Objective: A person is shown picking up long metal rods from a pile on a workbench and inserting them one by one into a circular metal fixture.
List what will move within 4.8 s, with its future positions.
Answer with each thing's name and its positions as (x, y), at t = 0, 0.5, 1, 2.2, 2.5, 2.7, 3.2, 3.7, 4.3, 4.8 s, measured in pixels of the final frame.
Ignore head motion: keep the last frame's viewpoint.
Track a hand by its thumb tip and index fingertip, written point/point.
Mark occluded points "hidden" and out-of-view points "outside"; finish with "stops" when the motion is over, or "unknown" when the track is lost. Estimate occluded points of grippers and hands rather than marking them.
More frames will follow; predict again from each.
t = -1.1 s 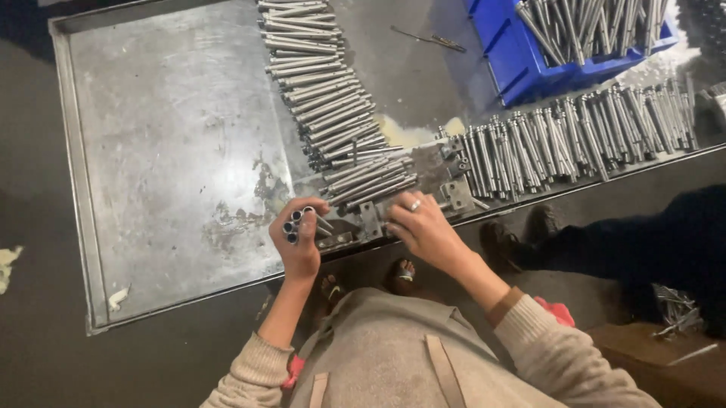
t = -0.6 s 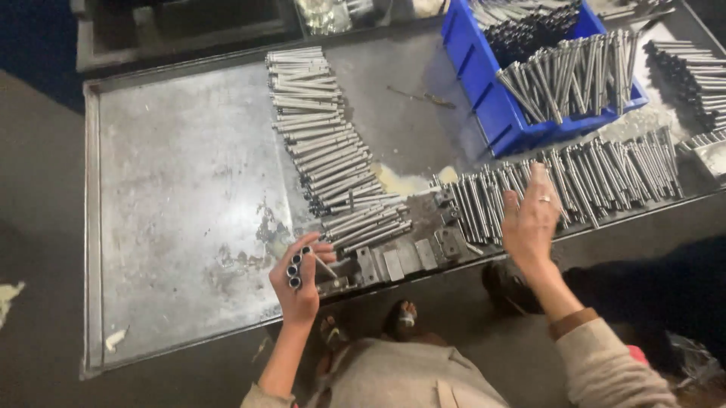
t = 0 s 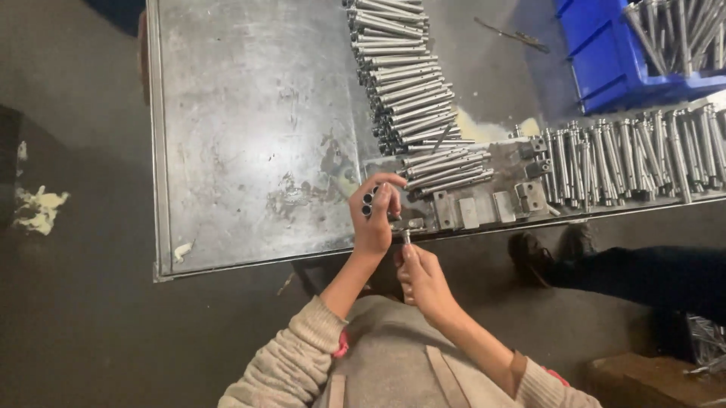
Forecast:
bunch of metal rods: (374, 203) (377, 201) (394, 197) (389, 204) (380, 203) (380, 195) (385, 193) (387, 197) (386, 199) (405, 204)
metal rod: (410, 258) (426, 265) (491, 213) hidden hidden hidden hidden hidden hidden hidden
metal rod: hidden hidden hidden (447, 219) (409, 265) (406, 258) (428, 264) (494, 205) (505, 257) hidden
left hand: (386, 181)/(406, 183) (392, 182)/(408, 185) (409, 186)/(415, 177) (388, 190)/(414, 182) (369, 184)/(408, 186) (367, 184)/(403, 177) (382, 188)/(410, 179) (383, 190)/(409, 174) (371, 195)/(394, 174) (392, 204)/(420, 165)
right hand: (408, 245)/(394, 265) (421, 240)/(411, 259) (477, 215)/(472, 204) (448, 222)/(435, 243) (406, 236)/(397, 255) (403, 244)/(393, 263) (424, 235)/(414, 257) (476, 206)/(474, 199) (476, 265)/(476, 262) (468, 202)/(468, 184)

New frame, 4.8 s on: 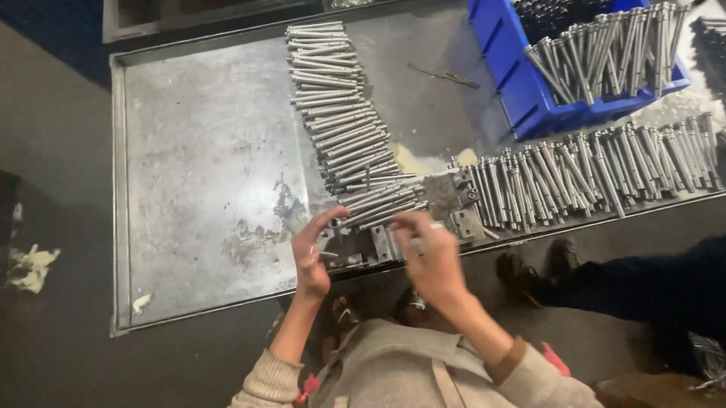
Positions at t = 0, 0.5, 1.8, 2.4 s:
bunch of metal rods: (326, 243) (311, 248) (322, 238) (324, 240)
metal rod: hidden (346, 295) (410, 262) (469, 247)
left hand: (307, 244)/(342, 204) (298, 228)/(340, 222) (308, 224)/(348, 231) (303, 225)/(339, 226)
right hand: (397, 235)/(394, 218) (344, 278)/(336, 298) (407, 267)/(402, 256) (450, 255)/(449, 254)

